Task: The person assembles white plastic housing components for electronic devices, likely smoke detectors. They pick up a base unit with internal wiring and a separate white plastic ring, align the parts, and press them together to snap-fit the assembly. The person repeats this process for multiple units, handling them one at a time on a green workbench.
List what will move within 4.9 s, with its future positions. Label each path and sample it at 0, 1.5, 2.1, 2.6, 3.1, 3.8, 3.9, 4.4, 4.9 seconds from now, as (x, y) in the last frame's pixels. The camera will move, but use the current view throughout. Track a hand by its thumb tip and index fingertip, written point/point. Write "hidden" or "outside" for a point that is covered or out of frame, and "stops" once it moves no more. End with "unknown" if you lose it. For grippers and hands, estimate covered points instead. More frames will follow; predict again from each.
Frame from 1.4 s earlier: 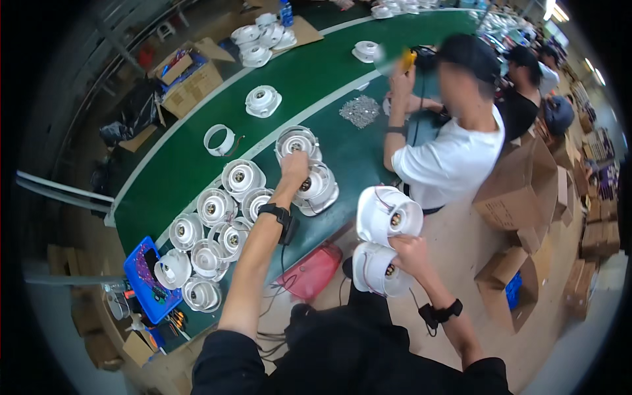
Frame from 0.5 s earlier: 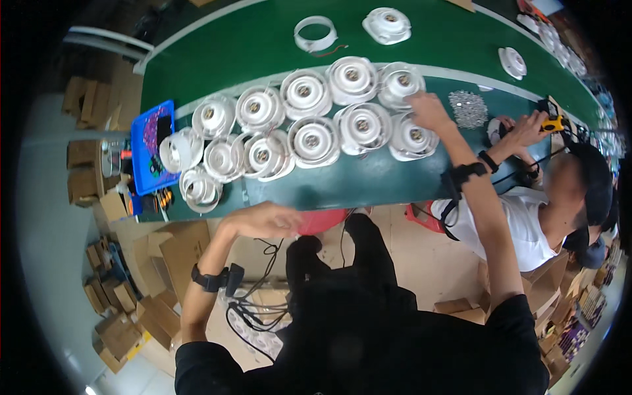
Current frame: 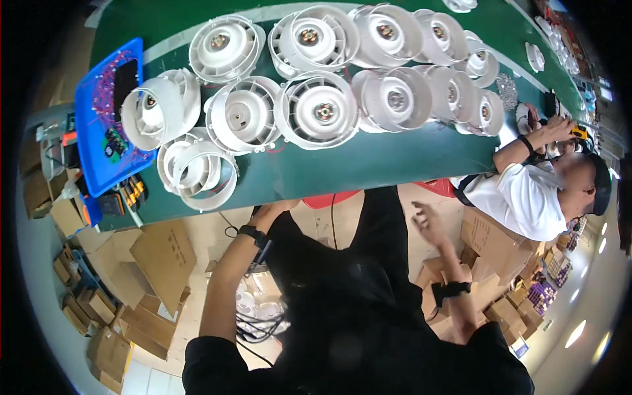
white plastic ring with red wire: (316, 111) (316, 111) (316, 111) (316, 111) (316, 111) (318, 111) (319, 119) (353, 136) (451, 105)
left hand: (299, 202)/(294, 191) (251, 177)/(243, 170) (264, 254)/(260, 246) (362, 163)/(344, 142) (285, 73)/(273, 62) (277, 82)/(283, 72) (271, 93)/(274, 83) (337, 91)/(345, 93) (452, 166)/(480, 96)
right hand: (414, 220)/(414, 203) (395, 207)/(396, 203) (403, 237)/(412, 234) (508, 190)/(474, 169) (417, 94)/(411, 87) (426, 105)/(416, 93) (424, 107)/(415, 93) (386, 118)/(373, 73) (432, 151)/(475, 91)

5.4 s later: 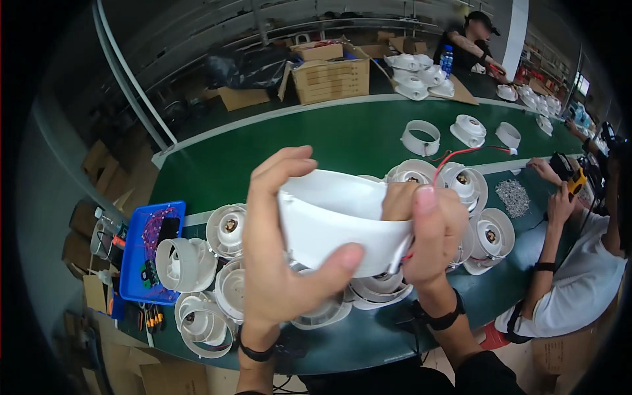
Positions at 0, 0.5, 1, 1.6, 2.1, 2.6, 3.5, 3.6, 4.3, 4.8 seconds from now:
white plastic ring with red wire: (346, 223) (344, 215) (348, 216) (348, 215) (321, 234) (335, 142) (264, 167) stops
white base unit with motor: (321, 308) (321, 308) (321, 308) (321, 308) (321, 308) (321, 308) (321, 308) (321, 308) (305, 298) (324, 336)
left hand: (359, 253)/(298, 158) (325, 197)/(314, 182) (352, 237)/(314, 181) (325, 208)/(317, 196) (275, 189)/(267, 228) (313, 293)/(313, 243) (282, 237)/(292, 219) (285, 235)/(295, 219) (286, 229)/(288, 222) (284, 244)/(288, 227)
right hand: (394, 203)/(389, 227) (394, 190)/(386, 220) (391, 176)/(389, 210) (373, 178)/(389, 204) (336, 264)/(313, 184) (359, 124)/(369, 135) (340, 274)/(350, 267) (340, 308)/(340, 295) (332, 335)/(315, 323) (361, 361)/(351, 350)

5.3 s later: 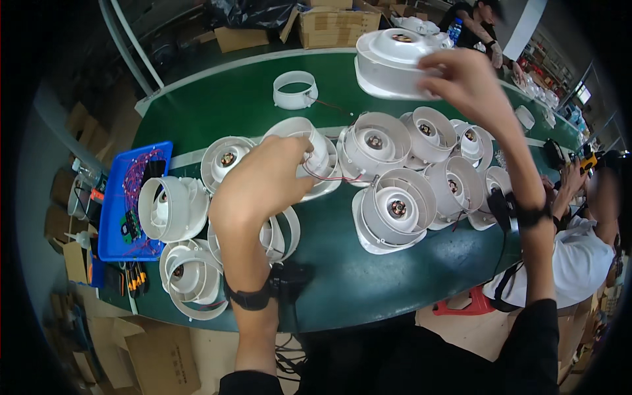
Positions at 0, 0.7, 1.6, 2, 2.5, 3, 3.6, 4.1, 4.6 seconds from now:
white base unit with motor: (398, 64) (362, 83) (427, 63) stops
white plastic ring with red wire: (296, 146) (300, 140) (301, 149) (409, 135) (411, 120) (397, 68) (367, 87) (363, 89) (364, 92)
left hand: (312, 178)/(310, 149) (287, 179)/(295, 143) (304, 168)/(301, 155) (353, 190)/(363, 161) (382, 191)/(388, 165) (392, 131)/(366, 108) (321, 77)/(314, 95) (355, 114)/(337, 106) (335, 89)/(324, 109)
right hand: (429, 87)/(425, 72) (369, 84)/(364, 77) (460, 169)/(445, 147) (454, 91)/(430, 72) (452, 74)/(429, 66) (432, 105)/(420, 90) (404, 117)/(394, 104) stops

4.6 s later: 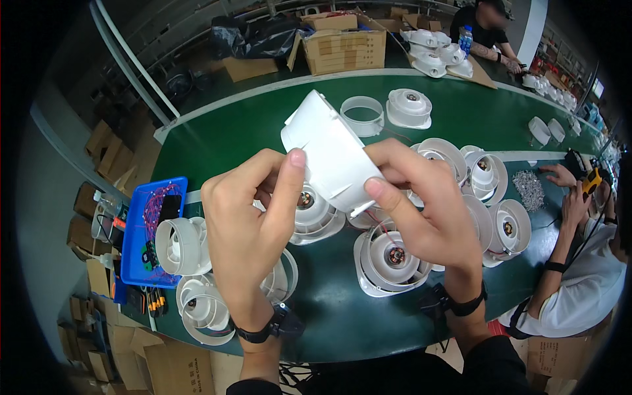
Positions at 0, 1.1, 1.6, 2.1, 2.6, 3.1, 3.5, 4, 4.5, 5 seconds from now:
white plastic ring with red wire: (333, 153) (347, 158) (346, 157) (345, 154) (345, 151) (332, 144) (332, 150) (338, 155) (333, 133) (325, 181)
left hand: (297, 158)/(291, 177) (344, 181)/(324, 192) (327, 173)/(319, 186) (331, 171)/(316, 185) (301, 156)/(294, 161) (336, 184)/(318, 198) (302, 167)/(298, 174) (309, 182)/(304, 181) (271, 150)/(274, 159) (260, 179)/(248, 113)
right hand: (369, 187)/(364, 173) (377, 154)/(354, 155) (377, 155)/(353, 152) (376, 152)/(348, 150) (401, 151)/(364, 153) (377, 162)/(370, 177) (374, 166)/(369, 174) (355, 178)/(354, 174) (367, 172)/(357, 147) (420, 204)/(377, 159)

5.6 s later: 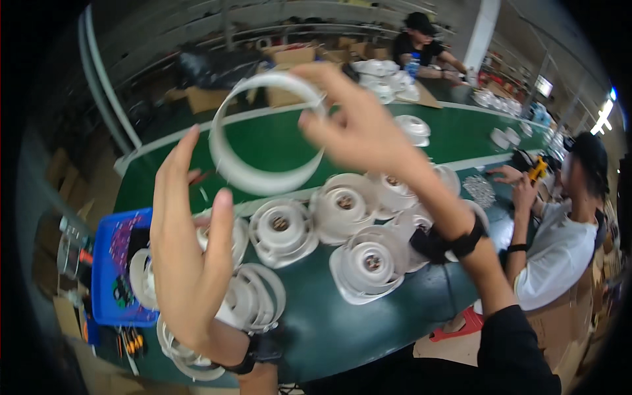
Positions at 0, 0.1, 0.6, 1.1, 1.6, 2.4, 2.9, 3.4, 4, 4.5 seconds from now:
white plastic ring with red wire: (269, 133) (269, 118) (237, 171) stops
white base unit with motor: (282, 231) (282, 231) (282, 231) (280, 205) (279, 157) stops
white plastic ring with red wire: (373, 261) (373, 261) (373, 261) (373, 261) (373, 261) (379, 257) (359, 269) (350, 235) (347, 192) (349, 201)
left hand: (220, 197)/(203, 140) (212, 205)/(198, 152) (218, 253)/(218, 209) (211, 245)/(218, 205) (220, 240)/(226, 201) (373, 295)/(378, 267) (363, 296)/(361, 286) (346, 200)/(336, 207) (389, 205)/(331, 130) (340, 180)/(325, 135)
right hand: (306, 128)/(295, 84) (298, 104)/(297, 91) (271, 162)/(277, 154) (295, 180)/(295, 183) (303, 151)/(302, 156) (419, 240)/(391, 211) (410, 215)/(397, 198) (362, 205)/(359, 204) (395, 163)/(392, 190) (391, 185)/(399, 208)

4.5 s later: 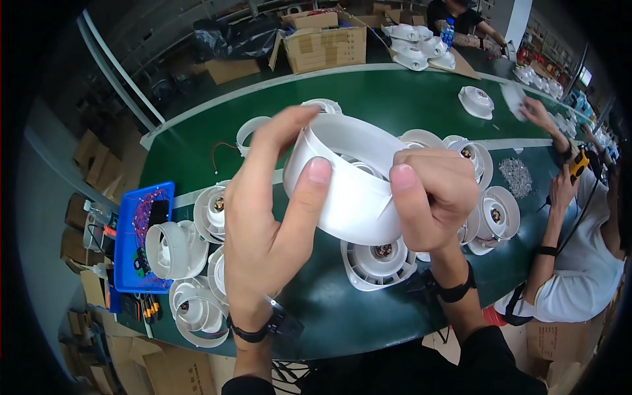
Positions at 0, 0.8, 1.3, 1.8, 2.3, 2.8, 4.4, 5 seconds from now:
white plastic ring with red wire: (348, 180) (351, 187) (362, 187) (352, 195) (378, 211) (351, 169) (361, 159) (347, 146)
left hand: (313, 161)/(302, 105) (337, 168)/(329, 156) (309, 162)/(305, 134) (332, 168)/(312, 154) (353, 262)/(301, 115) (366, 221)/(309, 108) (369, 226)/(311, 100) (320, 179)/(314, 182)
right hand: (384, 168)/(398, 197) (374, 178)/(400, 200) (399, 145)/(397, 182) (370, 175)/(391, 197) (473, 153)/(445, 203) (375, 179)/(364, 157) (392, 217)/(363, 174) (380, 195)/(352, 174)

